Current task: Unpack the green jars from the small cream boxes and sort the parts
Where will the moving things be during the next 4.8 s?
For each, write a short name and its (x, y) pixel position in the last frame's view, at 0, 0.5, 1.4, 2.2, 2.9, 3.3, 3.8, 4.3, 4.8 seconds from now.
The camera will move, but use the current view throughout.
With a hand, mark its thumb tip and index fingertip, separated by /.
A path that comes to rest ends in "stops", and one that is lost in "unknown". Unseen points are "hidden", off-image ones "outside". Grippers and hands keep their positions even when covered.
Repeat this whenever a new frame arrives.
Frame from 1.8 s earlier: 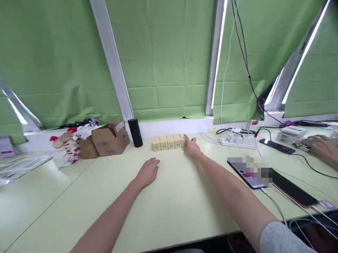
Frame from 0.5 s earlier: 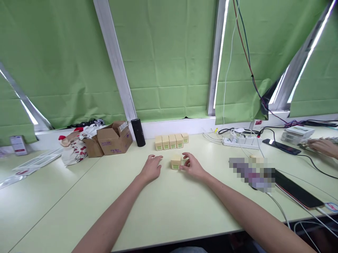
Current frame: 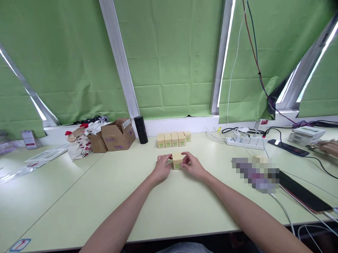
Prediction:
left hand: (170, 164)/(174, 156) (165, 163)/(169, 160) (175, 168)/(169, 156) (172, 158)/(174, 155) (177, 166)/(178, 160) (177, 168)/(178, 162) (176, 169)/(179, 163) (176, 168)/(179, 161) (178, 165)/(175, 157)
right hand: (182, 165)/(181, 156) (187, 161)/(184, 155) (187, 160)/(184, 155) (183, 162)/(183, 154) (183, 165)/(181, 157) (184, 166)/(181, 159) (184, 167)/(181, 157) (184, 166)/(182, 156) (185, 159)/(185, 150)

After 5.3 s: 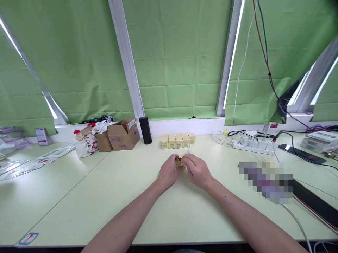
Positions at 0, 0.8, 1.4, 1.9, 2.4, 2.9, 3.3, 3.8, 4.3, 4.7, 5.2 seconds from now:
small cream box: (180, 161) (182, 160) (181, 159) (183, 161) (183, 158) (181, 156) (175, 150) (173, 149) (179, 152) (178, 149) (182, 143)
green jar base: hidden hidden (182, 160) (185, 161) (185, 159) (191, 157) (192, 159) (189, 163) stops
clear plastic jar cover: hidden hidden hidden hidden hidden (188, 159) (190, 162) (189, 167) stops
left hand: (181, 166)/(179, 159) (182, 165)/(179, 152) (181, 167)/(178, 152) (179, 169)/(184, 155) (178, 168)/(182, 153) (175, 164)/(178, 150) (174, 159)/(169, 145) (168, 151)/(169, 149) (173, 153)/(176, 152) (172, 151)/(172, 147) (181, 153)/(177, 143)
right hand: (189, 165)/(180, 162) (192, 160)/(186, 159) (190, 164)/(187, 163) (187, 163)/(186, 164) (189, 159)/(189, 161) (194, 152)/(195, 155) (194, 153)/(194, 156) (191, 159)/(190, 160) (183, 160)/(181, 157) (181, 154)/(182, 151) (184, 148)/(185, 148)

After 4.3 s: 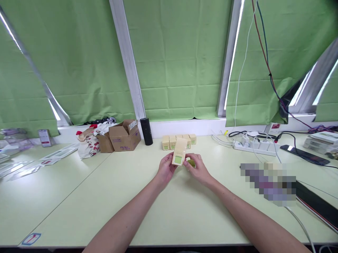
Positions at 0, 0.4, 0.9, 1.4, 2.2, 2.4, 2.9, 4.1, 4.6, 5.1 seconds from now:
small cream box: (180, 153) (179, 150) (183, 144) (181, 149) (181, 152) (181, 150) (183, 151) (183, 152) stops
left hand: (174, 154)/(177, 153) (173, 152)/(173, 148) (182, 154)/(178, 144) (181, 160)/(177, 150) (180, 164)/(176, 151) (181, 162)/(176, 151) (177, 159)/(177, 151) (185, 162)/(178, 151) (176, 155)/(175, 153) (177, 157)/(177, 154)
right hand: (184, 161)/(182, 158) (182, 155)/(183, 152) (185, 149)/(186, 148) (182, 156)/(183, 152) (183, 155)/(184, 153) (183, 155)/(185, 153) (185, 152)/(187, 153) (184, 153)/(185, 153) (183, 155)/(183, 156) (185, 154)/(186, 160)

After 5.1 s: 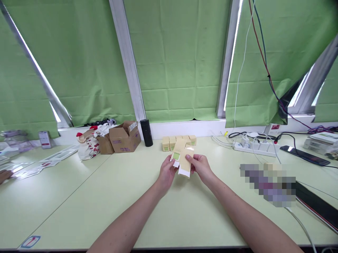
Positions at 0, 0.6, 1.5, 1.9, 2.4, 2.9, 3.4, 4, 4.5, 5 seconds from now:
small cream box: (182, 155) (182, 153) (185, 160) (161, 146) (152, 160) stops
green jar base: (190, 166) (190, 166) (190, 166) (190, 166) (190, 166) (190, 166) (190, 165) (187, 160) (185, 160) (184, 160)
clear plastic jar cover: (190, 170) (190, 170) (190, 170) (190, 170) (190, 170) (190, 170) (190, 169) (185, 163) stops
left hand: (177, 159)/(177, 155) (178, 157)/(174, 157) (174, 162)/(174, 164) (158, 150)/(155, 154) (149, 157)/(145, 162) (147, 155)/(143, 160) (173, 161)/(174, 158) (182, 156)/(183, 156) stops
right hand: (185, 155)/(186, 161) (184, 153)/(185, 158) (197, 158)/(196, 163) (197, 158)/(195, 162) (197, 159)/(195, 162) (196, 158)/(195, 162) (191, 174)/(192, 165) (188, 162)/(189, 157) (190, 162)/(187, 158) (187, 164)/(188, 157)

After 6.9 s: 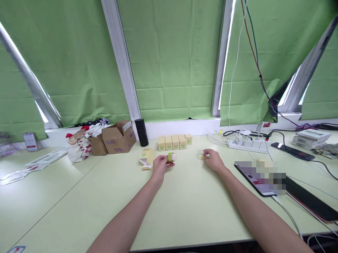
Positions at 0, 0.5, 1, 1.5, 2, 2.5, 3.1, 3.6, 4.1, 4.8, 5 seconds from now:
green jar base: (170, 157) (172, 160) (176, 163) (179, 161) (182, 158) (181, 158) (179, 158) stops
small white jar insert: (174, 157) (176, 159) (179, 163) (184, 161) (185, 159) (186, 158) (183, 159) (182, 161) (181, 161) (183, 159) (183, 158)
left hand: (169, 154)/(167, 159) (172, 160)/(169, 161) (176, 163)/(173, 164) (172, 154)/(172, 162) (170, 154)/(171, 161) (174, 155)/(171, 156) (180, 159)/(179, 153) (181, 161)/(181, 155) (179, 160)/(182, 155) (183, 164)/(181, 157) (184, 162)/(181, 156)
right hand: (207, 158)/(204, 157) (190, 161)/(182, 156) (185, 165)/(177, 161) (182, 162)/(180, 157) (186, 156)/(182, 159) (184, 157)/(185, 155) (182, 162)/(180, 155) (183, 163)/(178, 156) (182, 163)/(177, 158) (183, 161)/(181, 159) (182, 160)/(181, 159)

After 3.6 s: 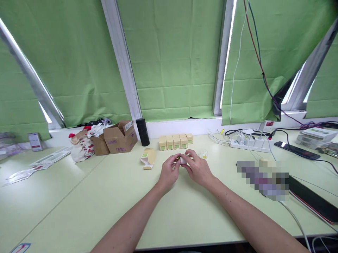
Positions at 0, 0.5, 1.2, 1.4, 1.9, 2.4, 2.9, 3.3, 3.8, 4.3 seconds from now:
small white jar insert: (183, 160) (182, 160) (184, 159) (184, 158) (189, 152) (191, 150) (194, 149) (193, 151) (192, 154) (193, 155)
left hand: (182, 160)/(183, 155) (181, 160)/(183, 155) (184, 163)/(183, 156) (185, 162)/(182, 155) (180, 160)/(178, 152) (176, 157)/(173, 150) stops
right hand: (184, 163)/(179, 156) (184, 162)/(178, 157) (184, 161)/(182, 158) (183, 160)/(183, 158) (193, 150)/(188, 152) (193, 151)/(191, 148) (190, 153)/(193, 144) (196, 154)/(190, 150) (198, 155)/(191, 151) (200, 155)/(194, 148)

